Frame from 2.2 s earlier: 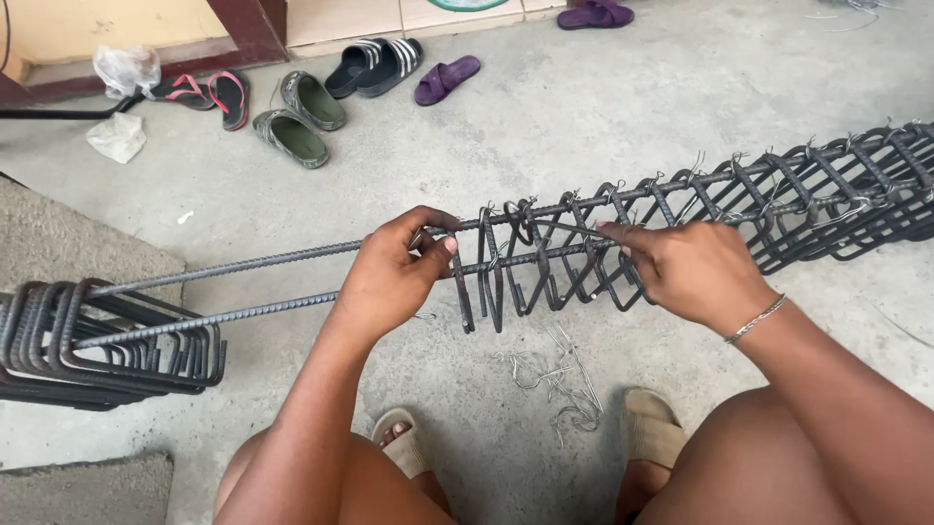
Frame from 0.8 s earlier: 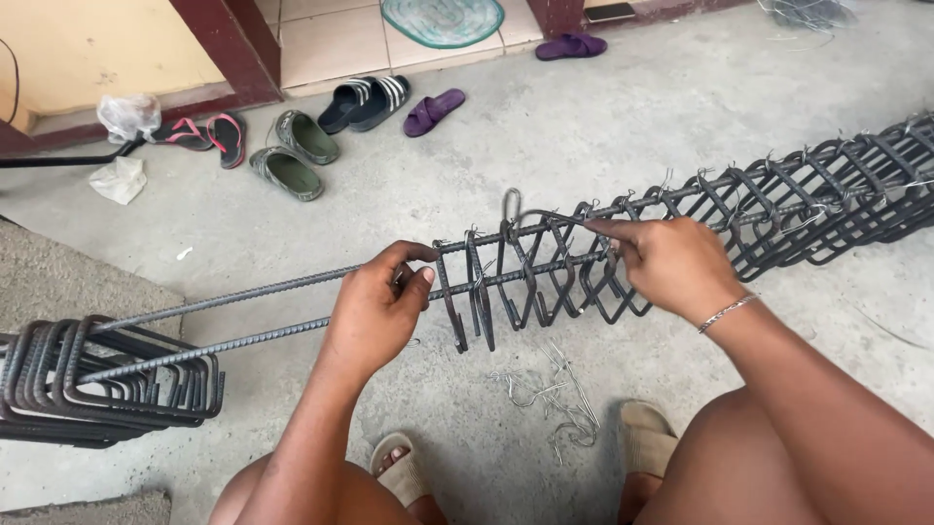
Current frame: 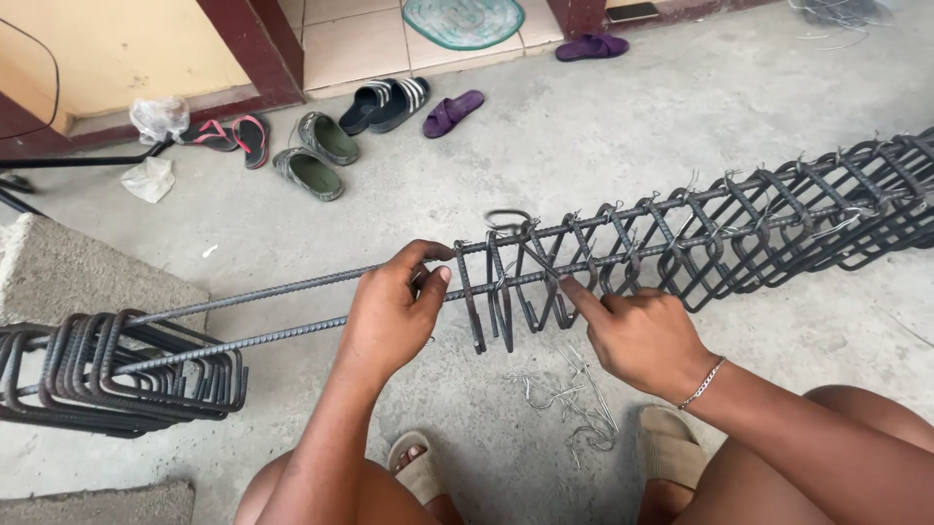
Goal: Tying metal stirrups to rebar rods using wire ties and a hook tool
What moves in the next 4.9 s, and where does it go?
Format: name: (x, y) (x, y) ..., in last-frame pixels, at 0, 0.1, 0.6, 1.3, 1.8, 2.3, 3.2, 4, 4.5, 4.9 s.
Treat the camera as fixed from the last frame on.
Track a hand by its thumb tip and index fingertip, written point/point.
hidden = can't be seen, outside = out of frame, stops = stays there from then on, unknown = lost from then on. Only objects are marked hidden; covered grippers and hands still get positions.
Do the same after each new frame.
metal hook tool with loop handle: (543, 260) (512, 259) (507, 274) (657, 186) (626, 194) (523, 265) (641, 284) (629, 294) (652, 234) (579, 243)
left hand: (437, 276)/(451, 262) (434, 274)/(449, 261) (430, 275)/(443, 261) (465, 288)/(476, 272) (461, 290)/(473, 274) (461, 293)/(472, 278) (468, 289)/(476, 268) (458, 281)/(459, 249) (440, 271)/(450, 250) (466, 270)/(442, 232)
right hand: (601, 308)/(569, 280) (592, 319)/(556, 288) (587, 326)/(545, 294) (673, 244)/(668, 210) (661, 251)/(641, 212) (582, 318)/(549, 289) (680, 339)/(665, 305) (676, 354)/(653, 319) (683, 316)/(671, 267) (608, 301)/(598, 261)

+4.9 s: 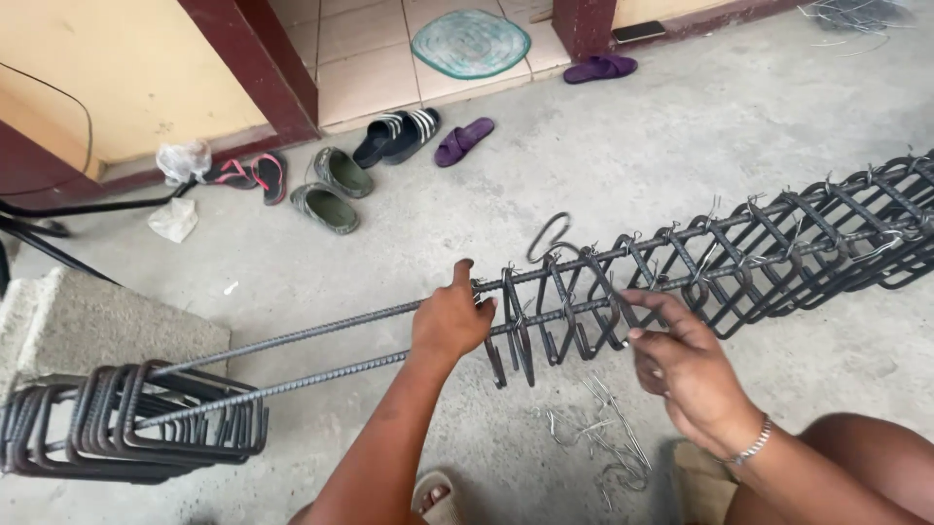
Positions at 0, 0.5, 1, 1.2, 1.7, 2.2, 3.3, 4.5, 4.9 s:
metal hook tool with loop handle: (601, 277) (565, 291) (552, 294) (565, 278) (589, 268) (637, 281) (525, 293) (597, 326) (606, 306)
left hand: (486, 303)/(461, 265) (489, 307)/(461, 266) (495, 305)/(451, 259) (491, 309)/(450, 266) (486, 310)/(463, 274) (469, 305)/(458, 277) (479, 297)/(457, 250) (492, 309)/(498, 266) (496, 316)/(498, 269)
right hand: (635, 338)/(622, 295) (598, 348)/(584, 308) (576, 337)/(561, 309) (592, 324)/(578, 292) (621, 320)/(607, 282) (629, 313)/(607, 278) (550, 333)/(538, 304) (625, 380)/(606, 340) (627, 367)/(614, 321)

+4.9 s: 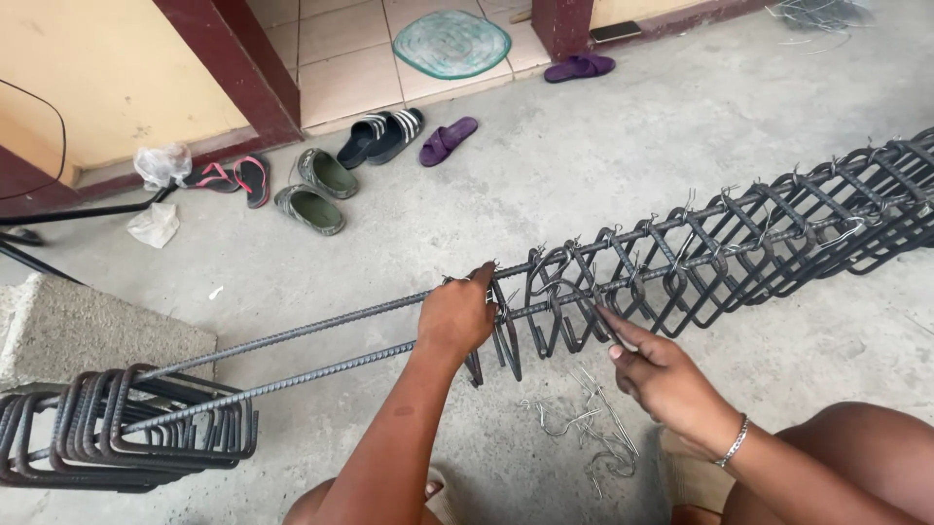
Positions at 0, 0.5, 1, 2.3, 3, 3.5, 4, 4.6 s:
metal hook tool with loop handle: (590, 295) (560, 306) (499, 286) (504, 295) (490, 300) (452, 324) (433, 330) (519, 246)
rectangular steel stirrup: (468, 347) (462, 328) (456, 323) (453, 328) (450, 339) (460, 335) (449, 328) (460, 329)
thin wire tie: (455, 279) (424, 306) (415, 296) (421, 302) (422, 315) (423, 323) hidden hidden
left hand: (483, 311)/(483, 264) (434, 324)/(440, 288) (470, 336)/(440, 326) (465, 338)/(446, 325) (461, 336)/(440, 323) (462, 340)/(444, 339) (447, 335)/(444, 341) (441, 317)/(438, 309)
right hand: (612, 353)/(598, 309) (574, 351)/(567, 304) (512, 320)/(503, 279) (514, 324)/(499, 280) (521, 342)/(489, 292) (495, 351)/(453, 323) (485, 357)/(439, 332) (542, 299)/(519, 276)

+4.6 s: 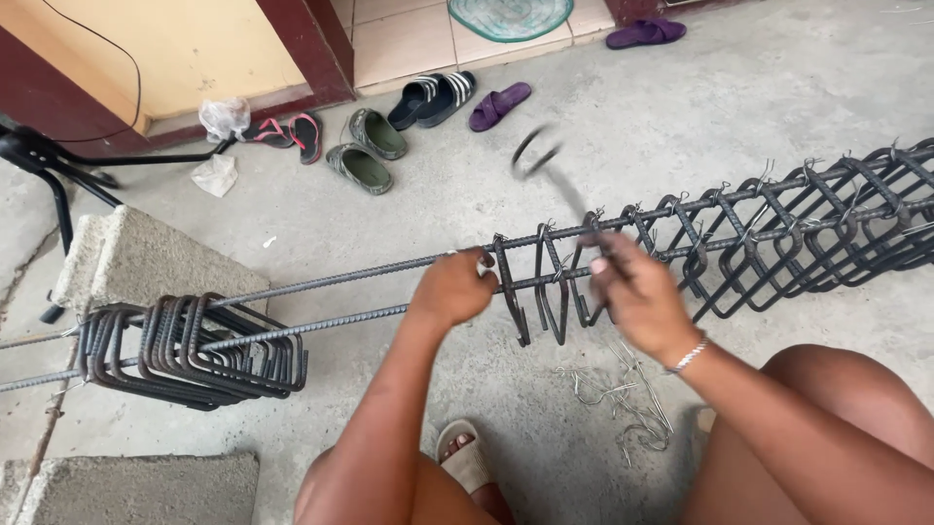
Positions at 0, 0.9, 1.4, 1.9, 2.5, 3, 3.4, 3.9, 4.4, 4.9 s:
metal hook tool with loop handle: (579, 209) (673, 317) (647, 333) (709, 258) (617, 278) (576, 320) (546, 316) (493, 356) (452, 319) (427, 310)
rectangular steel stirrup: (511, 290) (511, 290) (500, 294) (506, 290) (507, 292) (502, 295) (500, 298) (498, 293) (499, 258) (512, 290)
thin wire tie: hidden (456, 317) hidden hidden hidden hidden hidden hidden hidden (507, 286)
left hand: (491, 278)/(488, 271) (476, 306)/(476, 294) (502, 304)/(501, 295) (491, 313)/(508, 311) (499, 320)/(507, 314) (499, 309)/(503, 296) (497, 287)/(495, 278) (516, 278)/(492, 259) (503, 260)/(506, 262) (526, 265)/(480, 252)
right hand: (598, 263)/(576, 239) (624, 323)/(605, 257) (615, 307)/(601, 271) (665, 226)/(713, 204) (577, 254)/(597, 247) (557, 324)/(559, 331) (544, 336)/(538, 338) (467, 405)/(469, 397) (416, 303)/(392, 276) (384, 323)/(358, 334)

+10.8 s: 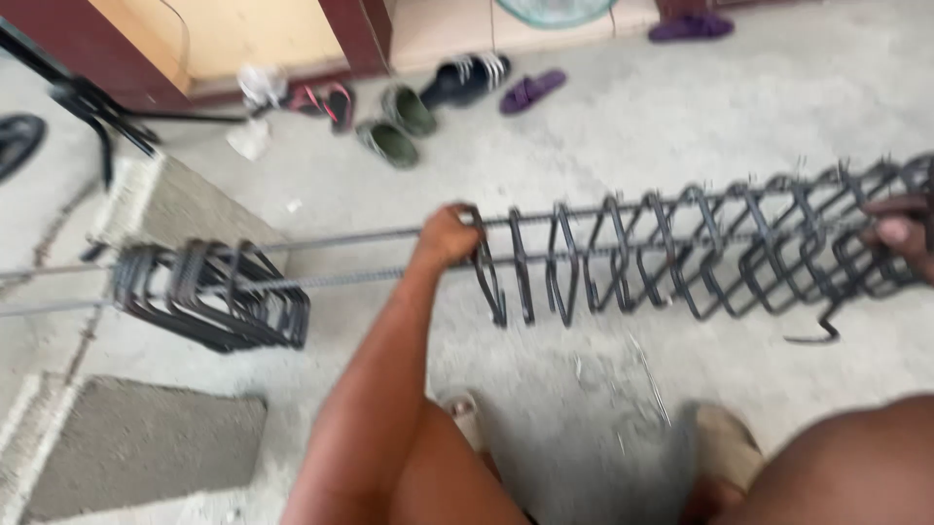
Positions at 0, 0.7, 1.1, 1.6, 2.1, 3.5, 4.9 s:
metal hook tool with loop handle: (864, 271) (642, 382) (664, 390) (653, 384) (637, 377) (653, 395) (650, 383)
left hand: (477, 230)/(473, 211) (464, 236)/(459, 203) (462, 231)/(457, 200) (461, 235)/(458, 201) stops
right hand: (886, 228)/(875, 212) (651, 391)/(655, 374) (666, 398)/(668, 385) (662, 386)/(663, 377) (645, 374)/(649, 370) (657, 384)/(659, 382) (657, 382)/(661, 377)

